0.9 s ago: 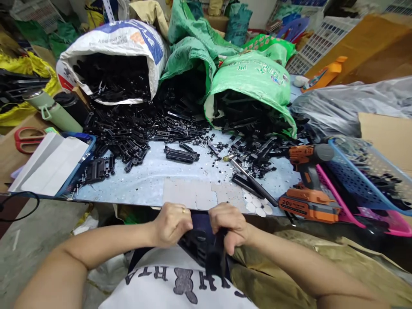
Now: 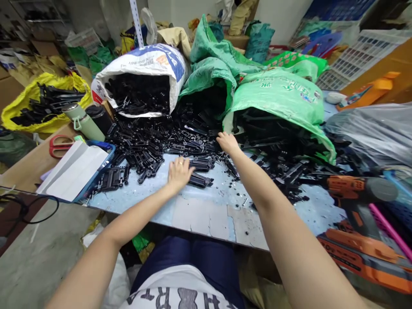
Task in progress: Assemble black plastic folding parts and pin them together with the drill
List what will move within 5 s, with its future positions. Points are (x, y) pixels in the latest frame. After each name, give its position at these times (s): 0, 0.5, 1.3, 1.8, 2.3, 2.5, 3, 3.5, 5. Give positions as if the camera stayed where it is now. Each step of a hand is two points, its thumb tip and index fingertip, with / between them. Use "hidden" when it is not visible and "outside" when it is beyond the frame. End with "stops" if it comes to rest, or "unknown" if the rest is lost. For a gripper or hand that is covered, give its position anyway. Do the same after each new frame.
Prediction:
black plastic base plate: hidden (203, 205) (208, 194) (200, 196) (203, 213) (202, 207) (200, 190) (202, 208) (197, 209)
long black plastic arm: hidden hidden hidden hidden hidden hidden (226, 216) (227, 229) (230, 223)
left hand: (192, 167)/(187, 159) (157, 155)/(159, 153) (199, 202)/(202, 189) (197, 203)/(198, 190) (194, 212)/(206, 207) (193, 210)/(201, 203) (209, 200)/(207, 195) (202, 214)/(207, 209) (222, 186)/(220, 179)
right hand: (220, 141)/(218, 142) (210, 212)/(211, 202) (210, 204)/(206, 186) (203, 208)/(203, 189) (249, 158)/(257, 153) (254, 156)/(258, 155) (244, 224)/(225, 217) (232, 237)/(233, 228) (239, 177)/(239, 168)

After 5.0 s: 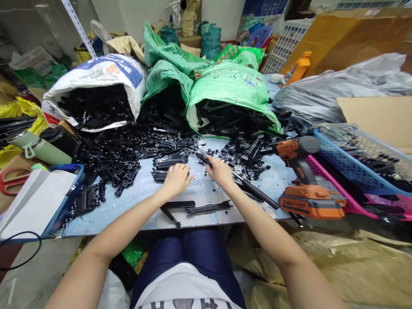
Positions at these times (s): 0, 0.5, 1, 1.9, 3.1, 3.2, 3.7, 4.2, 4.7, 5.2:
black plastic base plate: (180, 204) (180, 204) (180, 204) (179, 204) (179, 202) (179, 203) (213, 295) (177, 203) (167, 184) (164, 184)
long black plastic arm: (209, 208) (209, 208) (209, 208) (197, 210) (205, 206) (203, 208) hidden hidden hidden hidden
left hand: (193, 176)/(192, 170) (205, 162)/(207, 162) (158, 191)/(161, 192) (162, 203)/(164, 199) (170, 218)/(169, 220) (175, 217)/(174, 213) (186, 232)/(184, 230) (184, 218)/(181, 196) (156, 172)/(151, 161) (128, 148)/(126, 150)
right hand: (208, 163)/(207, 155) (213, 155)/(211, 155) (205, 167)/(203, 165) (191, 205)/(189, 206) (170, 216)/(164, 202) (184, 216)/(182, 198) (214, 280)/(208, 277) (173, 178)/(173, 169) (169, 131)/(172, 130) (163, 134)/(170, 136)

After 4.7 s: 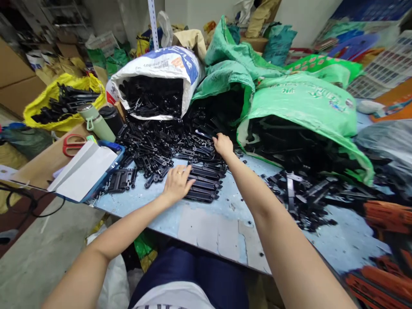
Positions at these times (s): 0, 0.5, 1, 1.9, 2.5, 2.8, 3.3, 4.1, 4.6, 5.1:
black plastic base plate: hidden (212, 147) (228, 233) (220, 232) (212, 236) (205, 224) (198, 227) (229, 237) stops
short black plastic link: hidden hidden (193, 220) (215, 224) hidden hidden hidden hidden hidden (211, 246)
long black plastic arm: (291, 191) (291, 191) (291, 191) (291, 191) (292, 186) (274, 192) (227, 246) (249, 255) (258, 256) (258, 256)
left hand: (192, 181)/(190, 167) (168, 145)/(165, 146) (183, 223)/(182, 217) (211, 230)/(215, 213) (206, 233)/(220, 225) (203, 225)/(210, 217) (218, 256)/(218, 226) (251, 202)/(255, 200) (263, 182)/(263, 183) (215, 203)/(217, 201)
right hand: (213, 139)/(217, 138) (208, 142)/(215, 146) (234, 239)/(239, 220) (220, 234)/(217, 210) (280, 194)/(286, 189) (275, 207)/(274, 198) (232, 256)/(233, 247) (255, 265)/(252, 250) (279, 230)/(272, 222) (265, 183)/(262, 180)

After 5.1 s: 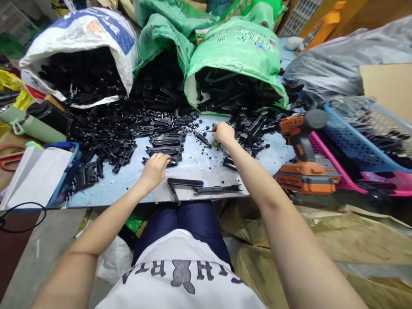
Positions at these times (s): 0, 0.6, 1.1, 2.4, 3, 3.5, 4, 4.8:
black plastic base plate: (185, 182) (183, 183) (183, 184) (183, 192) (173, 207) (174, 192) hidden hidden
long black plastic arm: (217, 189) (217, 189) (217, 189) (200, 197) (191, 206) hidden hidden hidden
left hand: (171, 161)/(174, 159) (168, 182)/(175, 178) (175, 196)/(167, 197) (183, 183)/(178, 187) (165, 201)/(161, 203) (175, 206)/(175, 186) (164, 170)/(164, 156) (111, 120)/(115, 116)
right hand: (216, 134)/(214, 132) (198, 181)/(203, 182) (192, 191)/(189, 180) (202, 202)/(213, 196) (189, 218)/(199, 206) (164, 167)/(159, 164) (157, 136)/(157, 129) (163, 107)/(166, 103)

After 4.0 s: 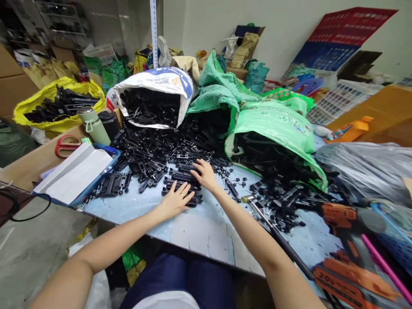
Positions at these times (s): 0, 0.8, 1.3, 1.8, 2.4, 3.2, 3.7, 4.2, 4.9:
black plastic base plate: hidden (200, 138) (193, 205) (195, 232) (205, 230) (204, 231) (207, 233) (193, 230) (191, 232)
long black plastic arm: hidden hidden hidden hidden hidden hidden (241, 219) (220, 252) (216, 248)
left hand: (189, 208)/(194, 193) (157, 142)/(160, 139) (161, 159)/(160, 152) (150, 196)/(154, 184) (197, 234)/(199, 216) (197, 230)/(207, 226) (218, 217)/(223, 205) (209, 237)/(211, 233) (209, 252)/(209, 232)
right hand: (192, 170)/(192, 163) (203, 146)/(206, 143) (194, 207)/(191, 198) (207, 232)/(202, 209) (206, 241)/(204, 215) (255, 183)/(261, 181) (272, 217)/(255, 207) (229, 261)/(229, 251) (222, 255)/(223, 248)

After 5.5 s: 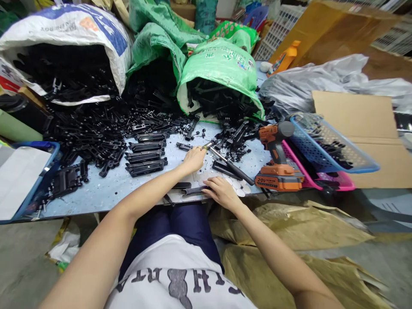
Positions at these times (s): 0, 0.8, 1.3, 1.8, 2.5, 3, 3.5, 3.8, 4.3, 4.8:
black plastic base plate: (180, 185) (180, 185) (180, 185) (173, 186) (174, 187) (168, 185) (169, 189) (179, 186) (176, 190) (173, 191)
long black plastic arm: (201, 190) (204, 189) (204, 189) (204, 189) (204, 189) (204, 189) (204, 189) (199, 191) (191, 193) (182, 194)
left hand: (200, 156)/(205, 154) (202, 133)/(202, 135) (162, 163)/(159, 163) (154, 182)/(155, 182) (158, 189)/(161, 184) (167, 198)/(160, 202) (167, 197)/(163, 201) (175, 200)/(174, 192) (172, 184)/(164, 187) (169, 183)/(162, 187)
right hand: (205, 190)/(204, 184) (206, 135)/(204, 134) (206, 138)/(204, 134) (192, 157)/(193, 157) (192, 190)/(186, 184) (172, 198)/(166, 184) (160, 193)/(155, 186) (191, 198)/(195, 183) (188, 201)/(199, 193) (175, 205)/(177, 187)

